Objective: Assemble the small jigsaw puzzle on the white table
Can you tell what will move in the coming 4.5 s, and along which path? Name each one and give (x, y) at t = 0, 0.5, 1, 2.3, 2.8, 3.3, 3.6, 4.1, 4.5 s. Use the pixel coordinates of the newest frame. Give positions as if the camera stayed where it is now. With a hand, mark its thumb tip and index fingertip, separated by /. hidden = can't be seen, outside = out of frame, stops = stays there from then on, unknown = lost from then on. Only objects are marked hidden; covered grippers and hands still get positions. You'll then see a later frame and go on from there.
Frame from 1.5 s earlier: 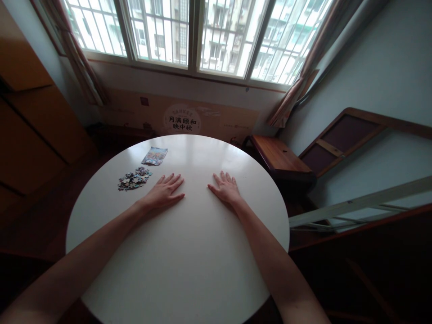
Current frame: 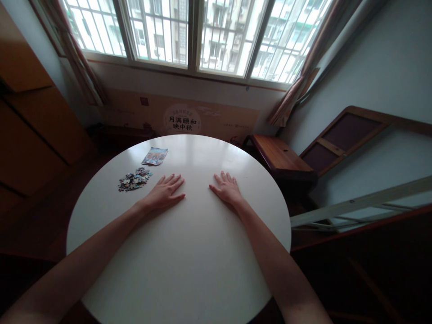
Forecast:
pile of jigsaw pieces: (135, 180) (135, 180) (131, 181) (194, 193) (192, 191) (202, 191) (207, 191) (197, 190) (197, 190)
puzzle picture card: (155, 157) (155, 157) (155, 157) (155, 157) (155, 157) (155, 157) (155, 157) (155, 158) (161, 164)
dark jigsaw piece: hidden hidden hidden (165, 175) (181, 176) (197, 178) stops
left hand: (184, 196)/(184, 180) (184, 196)/(184, 180) (165, 179)/(156, 163) (201, 201)/(202, 185) (183, 181)/(173, 168) (206, 199)/(206, 182) (208, 193)/(206, 180) (163, 167)/(160, 166) (186, 187)/(187, 177)

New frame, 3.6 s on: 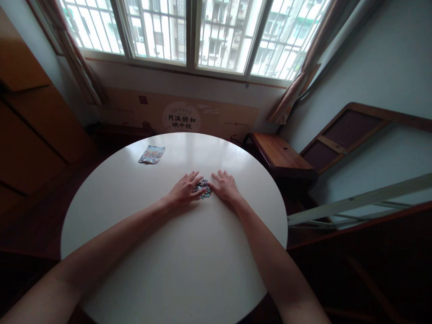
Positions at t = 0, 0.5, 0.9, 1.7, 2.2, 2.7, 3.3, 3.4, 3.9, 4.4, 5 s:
pile of jigsaw pieces: (203, 189) (189, 187) stops
puzzle picture card: (152, 155) (152, 156) (157, 162) stops
left hand: (205, 191)/(204, 178) (160, 166)/(157, 164) (183, 185)/(184, 175) (184, 196)/(188, 191) (183, 195)/(188, 193) (185, 191)/(189, 185) (184, 190)/(186, 187) (183, 187)/(183, 184) (181, 184)/(178, 181) (183, 189)/(182, 186) (181, 186)/(180, 185)
right hand: (208, 183)/(212, 174) (208, 184)/(212, 175) (212, 181)/(213, 176) (195, 198)/(199, 191) (197, 193)/(198, 188) (188, 191)/(188, 184) (189, 191)/(186, 183) (189, 189)/(187, 182) (187, 190)/(184, 188) (187, 189)/(187, 191) (192, 186)/(190, 188)

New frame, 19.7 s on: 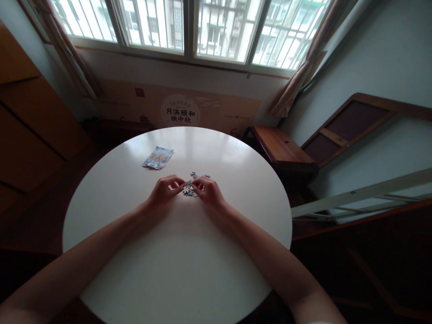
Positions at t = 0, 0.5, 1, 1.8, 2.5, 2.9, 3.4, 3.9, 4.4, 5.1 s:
pale blue jigsaw piece: (188, 183) (188, 183) (180, 171) (181, 171) (209, 164) (222, 161) (218, 155) stops
left hand: (185, 186)/(185, 186) (186, 185)/(186, 186) (177, 173)/(176, 173) (169, 173)/(170, 172) (170, 175)/(173, 173) (170, 175)/(173, 174) (170, 176)/(173, 176) (171, 176)/(174, 177) (172, 176)/(174, 177) (178, 185)/(182, 186)
right hand: (193, 186)/(191, 188) (193, 185)/(191, 186) (199, 180)/(197, 181) (191, 185)/(192, 180) (198, 160)/(203, 165) (223, 163)/(223, 160) (214, 158)/(216, 159) (213, 157)/(217, 156) (219, 155)/(220, 153) (196, 189)/(196, 183)

